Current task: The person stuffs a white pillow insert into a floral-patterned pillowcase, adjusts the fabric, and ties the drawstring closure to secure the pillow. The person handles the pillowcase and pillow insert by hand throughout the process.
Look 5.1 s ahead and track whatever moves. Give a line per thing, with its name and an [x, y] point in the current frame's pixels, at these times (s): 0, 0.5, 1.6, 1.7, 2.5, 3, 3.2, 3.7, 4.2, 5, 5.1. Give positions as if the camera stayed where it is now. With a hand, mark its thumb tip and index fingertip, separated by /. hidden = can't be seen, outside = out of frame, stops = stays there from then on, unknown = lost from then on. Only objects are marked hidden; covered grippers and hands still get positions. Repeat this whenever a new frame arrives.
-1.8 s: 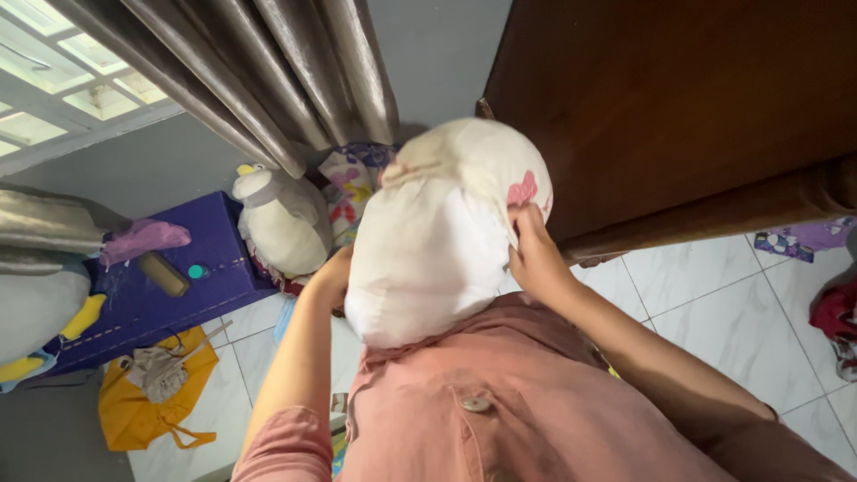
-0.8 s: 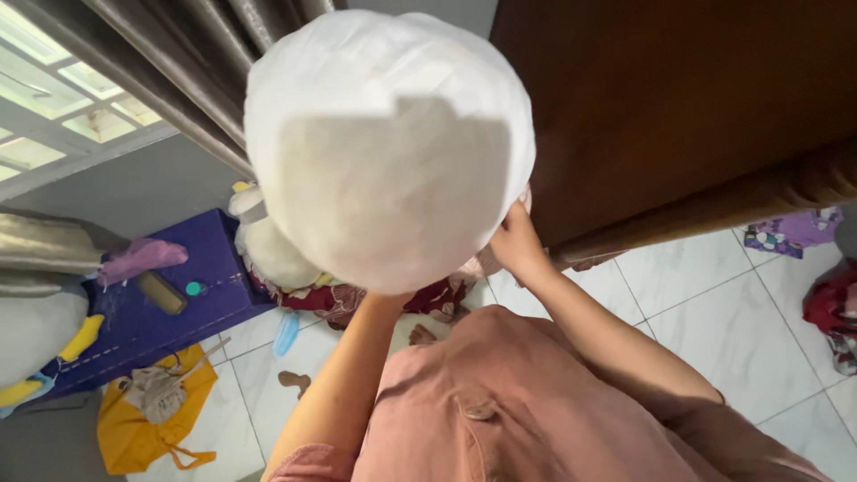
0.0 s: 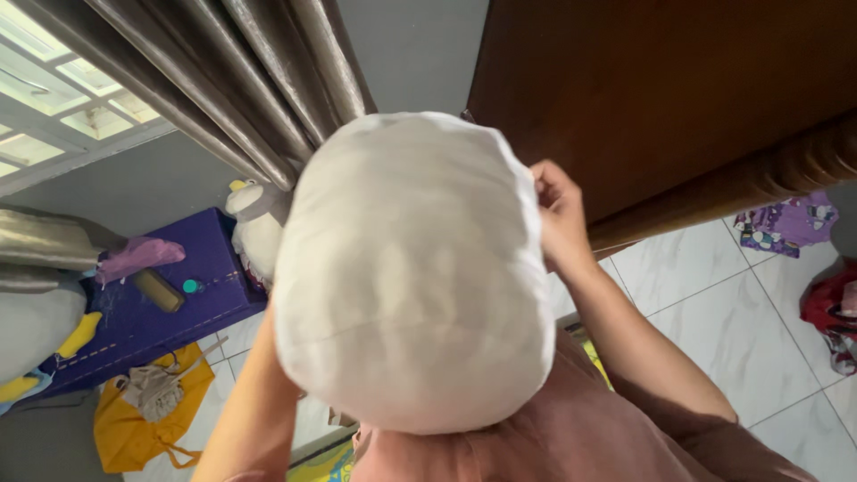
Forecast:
white pillow insert: [415, 272] [439, 283] [426, 313] [427, 303] [449, 312] [422, 356] [418, 347] [423, 321] [475, 306] [466, 288] [458, 281]
floral pillowcase: hidden hidden [411, 120] [429, 130] [406, 173] [391, 224] [383, 215] [408, 198] [428, 200] [422, 189] [415, 175]
left hand: [362, 246]/[362, 222] [365, 227]/[376, 214] [361, 130]/[375, 149] [363, 135]/[376, 156] [396, 272]/[369, 213] [346, 287]/[314, 309] [325, 274]/[308, 279] [355, 232]/[359, 227] [449, 374]/[408, 269] [378, 299]/[373, 264] [383, 278]/[355, 242]
right hand: [505, 190]/[518, 190] [506, 151]/[488, 158] [456, 231]/[408, 172] [448, 217]/[405, 182] [470, 203]/[458, 169] [493, 304]/[473, 284] [512, 358]/[442, 280] [462, 291]/[444, 244] [490, 263]/[487, 242] [504, 237]/[502, 228] [500, 217]/[492, 196]

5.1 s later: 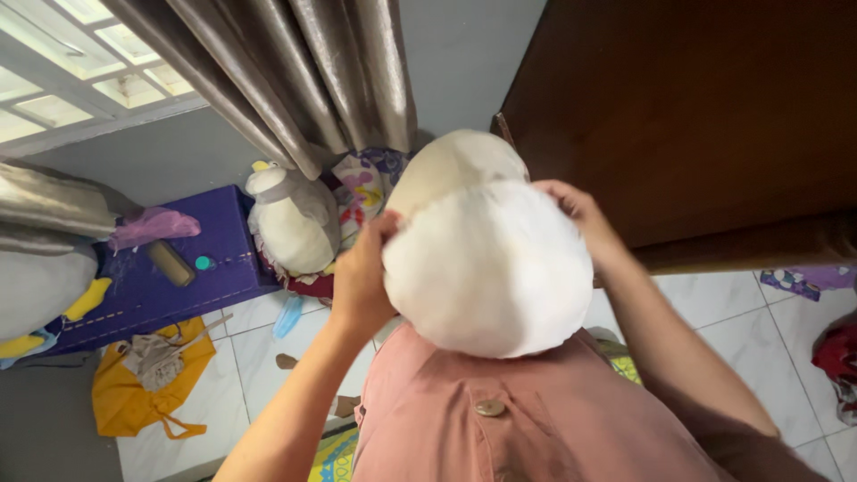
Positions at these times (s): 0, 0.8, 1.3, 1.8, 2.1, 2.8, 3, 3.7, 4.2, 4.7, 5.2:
white pillow insert: [487, 270] [466, 72] [475, 73] [478, 74] [522, 84] [471, 94] [469, 99] [466, 88] [448, 75] [519, 124] [496, 135]
floral pillowcase: [455, 161] [436, 219] [445, 219] [470, 219] [464, 228] [468, 232] [468, 233] [461, 221] [447, 230] [448, 234] [441, 259]
left hand: [416, 259]/[393, 221] [356, 100]/[306, 47] [389, 167]/[406, 161] [424, 159]/[440, 154] [448, 181]/[463, 187] [411, 175]/[430, 164] [417, 182]/[431, 166] [439, 180]/[464, 191] [402, 186]/[425, 191] [426, 189]/[440, 211] [389, 189]/[417, 213]
right hand: [534, 212]/[527, 190] [513, 73]/[482, 74] [575, 97]/[529, 61] [505, 166]/[516, 116] [506, 161]/[520, 132] [498, 208]/[592, 117] [474, 206]/[545, 154] [499, 181]/[474, 165] [463, 194]/[468, 161] [470, 202]/[468, 196] [433, 222]/[431, 214]

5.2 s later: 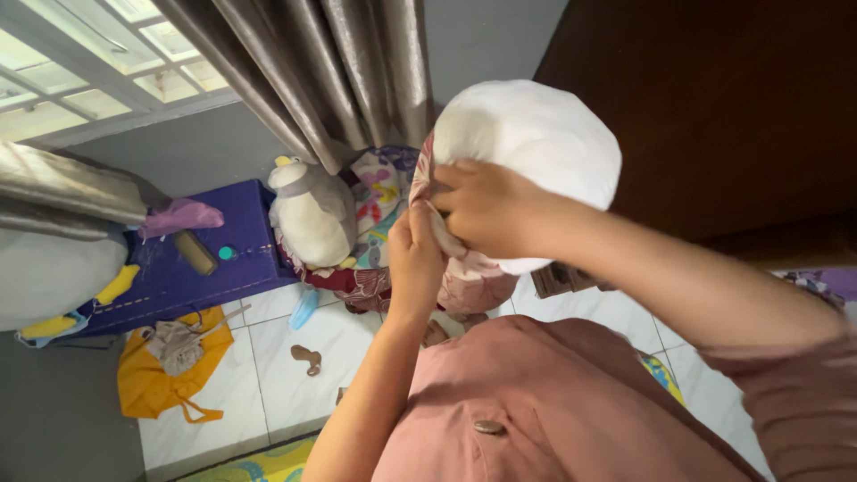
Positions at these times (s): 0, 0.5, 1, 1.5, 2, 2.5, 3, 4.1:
white pillow insert: [529, 150] [489, 158] [465, 125] [458, 93] [395, 82] [389, 80] [429, 123] [462, 191]
floral pillowcase: [469, 274] [469, 278] [481, 258] [449, 245] [427, 234] [453, 227] [460, 264] [481, 316]
left hand: [419, 203]/[445, 227] [427, 200]/[433, 199] [467, 215]/[433, 174] [380, 151]/[374, 116] [316, 116]/[326, 97] [292, 122]/[305, 130] [372, 200]/[358, 202] [479, 216]/[469, 222]
right hand: [461, 237]/[459, 228] [502, 246]/[588, 128] [484, 184]/[536, 139] [481, 224]/[493, 199] [445, 213]/[446, 175] [481, 191]/[469, 162] [510, 228]/[505, 221] [509, 288]/[502, 286]

